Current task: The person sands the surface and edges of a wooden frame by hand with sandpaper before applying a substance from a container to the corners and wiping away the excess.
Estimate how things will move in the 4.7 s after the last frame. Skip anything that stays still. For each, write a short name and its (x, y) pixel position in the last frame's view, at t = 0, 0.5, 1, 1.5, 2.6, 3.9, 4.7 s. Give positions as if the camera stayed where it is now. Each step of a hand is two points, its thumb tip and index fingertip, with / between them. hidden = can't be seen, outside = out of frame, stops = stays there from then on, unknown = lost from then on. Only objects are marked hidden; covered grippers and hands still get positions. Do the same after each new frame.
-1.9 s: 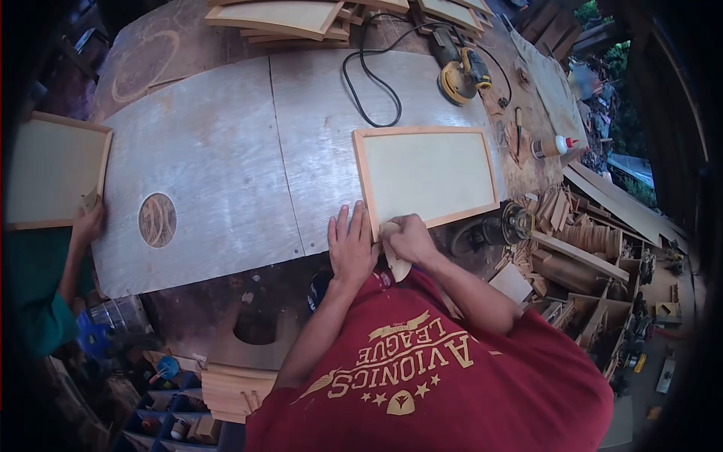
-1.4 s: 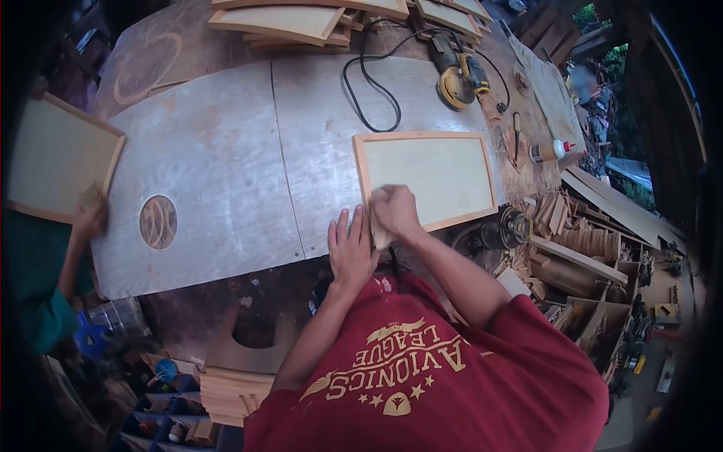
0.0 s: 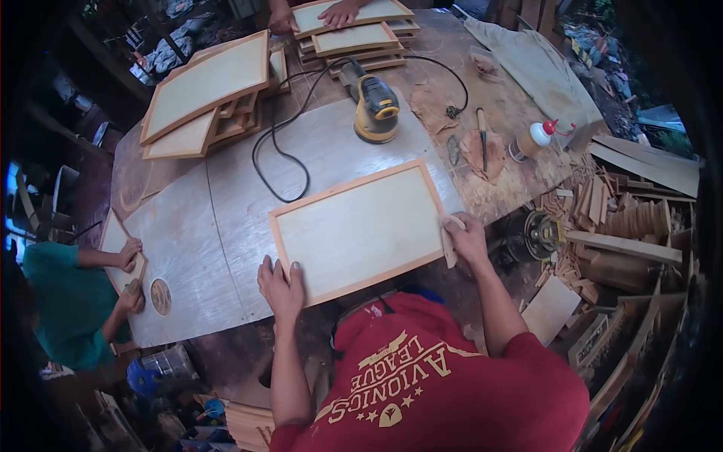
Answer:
wooden frame with pale panel: (359, 232) (322, 237) (308, 285) (290, 278) (338, 259) (321, 218) (321, 218)
folded sandpaper piece: (450, 240) (486, 237) (491, 251) (465, 265) hidden (445, 156) hidden
left hand: (297, 268)/(274, 259) (246, 306)/(241, 295) (221, 366)/(205, 341) (197, 353)/(187, 323) (259, 309)/(244, 284) (319, 369)/(301, 373) (273, 431)/(266, 433)
right hand: (444, 224)/(442, 221) (480, 232)/(473, 221) (487, 260)/(485, 252) (466, 270)/(463, 263) (445, 235)/(437, 227) (427, 169)/(432, 153) (263, 391)/(262, 388)

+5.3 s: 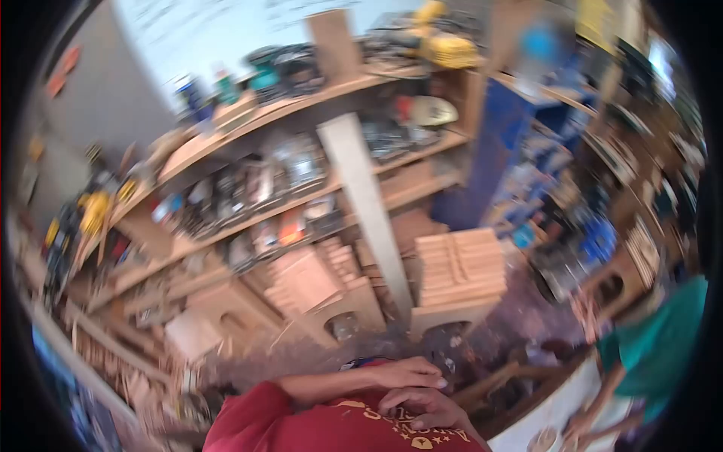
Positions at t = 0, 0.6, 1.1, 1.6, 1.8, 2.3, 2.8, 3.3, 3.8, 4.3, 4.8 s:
left hand: (441, 384)/(421, 390) (384, 382)/(384, 385) (377, 383)/(397, 372) (391, 383)/(420, 370) (386, 392)/(414, 377) (435, 374)/(452, 366) (558, 314)/(558, 308) (512, 248)/(512, 244) (564, 221)/(557, 215) stops
right hand: (414, 424)/(385, 407) (377, 427)/(346, 417) (367, 426)/(338, 411) (358, 417)/(336, 406) (358, 418)/(337, 403) (418, 398)/(397, 382) (549, 334)/(528, 334) (564, 234)/(557, 226) (585, 111)/(589, 104) (577, 102)/(578, 98) (557, 100)/(557, 94)

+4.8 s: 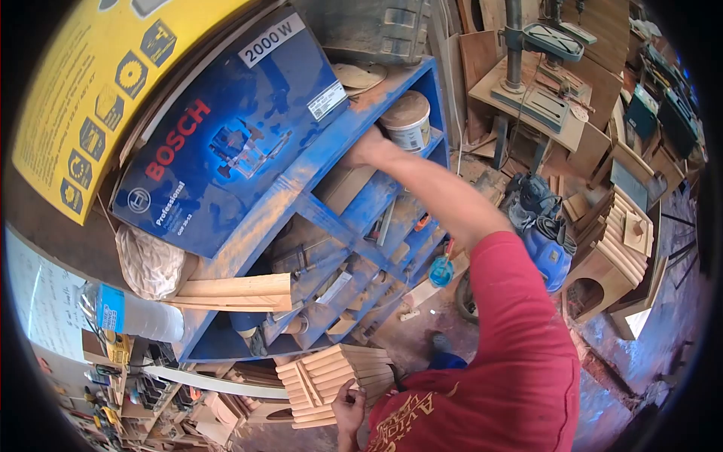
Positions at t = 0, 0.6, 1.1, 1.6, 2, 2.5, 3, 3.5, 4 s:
white tub of brown wood filler: (408, 125) (408, 125) (423, 120) (457, 290) (299, 435) outside outside outside outside
round brown tub lid: (404, 110) (404, 110) (413, 104) (433, 290) (287, 443) outside outside outside outside
left hand: (362, 391)/(354, 381) (360, 398)/(351, 392) (345, 399)/(337, 392) (336, 421)/(312, 406) outside outside outside outside outside
right hand: (332, 152)/(334, 135) (413, 107)/(435, 108) (424, 90)/(435, 95) (449, 275)/(463, 243) (289, 445)/(280, 428) outside outside outside outside

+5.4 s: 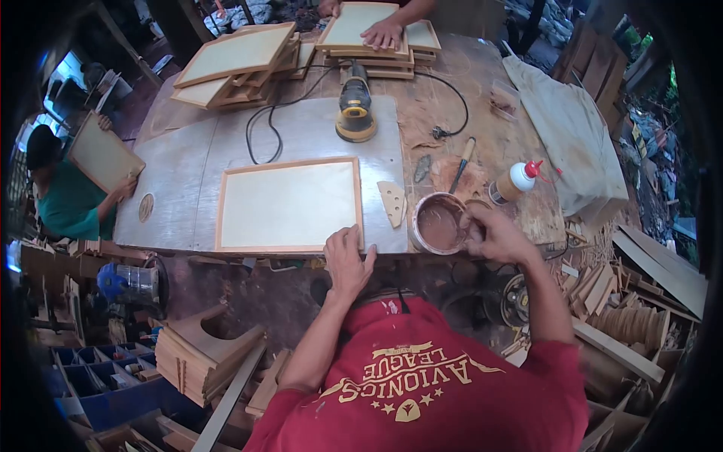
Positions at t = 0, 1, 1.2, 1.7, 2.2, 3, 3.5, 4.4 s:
wooden frame with pale panel: (290, 207) (291, 210) (292, 210) (293, 209) (293, 209) (294, 209) (290, 217) (265, 206)
left hand: (372, 251)/(355, 226) (324, 256)/(322, 244) (325, 256)/(322, 244) (325, 257)/(324, 244) (325, 256)/(324, 244) (325, 257)/(324, 244) (311, 266)/(313, 260) (285, 218)/(289, 199)
right hand: (468, 246)/(464, 223) (370, 257)/(363, 247) (369, 256)/(364, 245) (374, 263)/(365, 247) (374, 264)/(365, 249) (375, 269)/(368, 253) (373, 291)/(379, 277) (349, 248)/(349, 224)

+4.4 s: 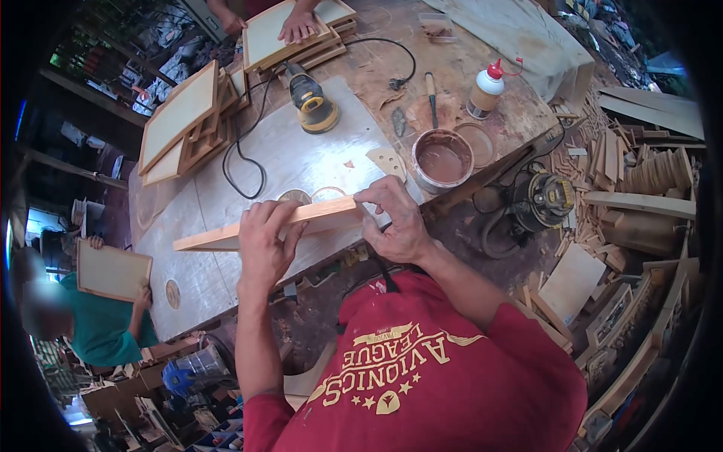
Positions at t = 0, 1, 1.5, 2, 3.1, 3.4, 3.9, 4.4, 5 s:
wooden frame with pale panel: (277, 229) (276, 229) (274, 232) (273, 231) (269, 231) (271, 228) (268, 226) (264, 230) (273, 214)
left hand: (300, 225)/(294, 206) (302, 230)/(295, 211) (301, 233)/(296, 216) (301, 233)/(295, 214) (300, 230)/(295, 211) (300, 227)/(295, 207) (300, 225)/(294, 207) (300, 228)/(295, 209) (299, 208)/(291, 188)
right hand: (372, 220)/(359, 197) (380, 213)/(361, 201) (378, 213)/(359, 205) (379, 216)/(359, 208) (383, 218)/(358, 207) (387, 220)/(363, 206) (385, 215)/(361, 195) (391, 230)/(365, 214) (389, 240)/(382, 205)

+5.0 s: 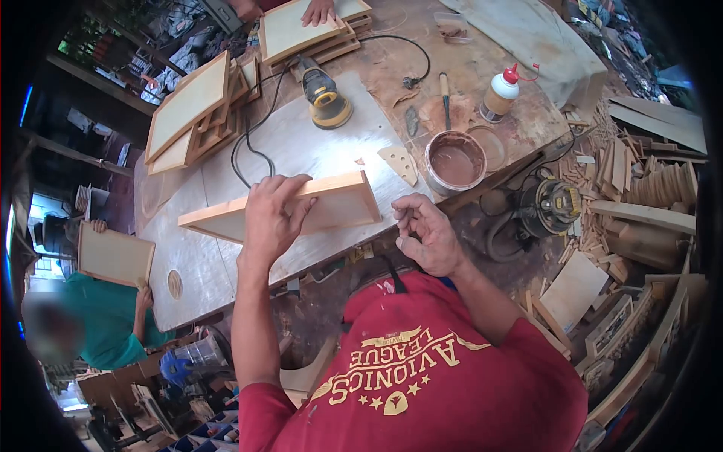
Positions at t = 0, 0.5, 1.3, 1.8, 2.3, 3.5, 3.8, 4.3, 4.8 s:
wooden frame with pale panel: (282, 210) (307, 266) (295, 270) (290, 264) (210, 267) (261, 239) (248, 229) (178, 279) (189, 297)
left hand: (309, 205)/(302, 184) (325, 313)/(326, 296) (309, 313)/(279, 311) (291, 298)/(291, 294) (234, 320)/(227, 315) (224, 309)/(215, 306) (204, 309)/(194, 308) (171, 316)/(173, 308) (181, 316)/(192, 295)
right hand: (399, 241)/(394, 206) (422, 254)/(418, 226) (379, 227)/(370, 211) (380, 218)/(376, 203) (389, 219)/(388, 199) (396, 226)/(400, 190) (413, 215)/(419, 182) (380, 227)/(382, 190) (375, 248)/(375, 211)

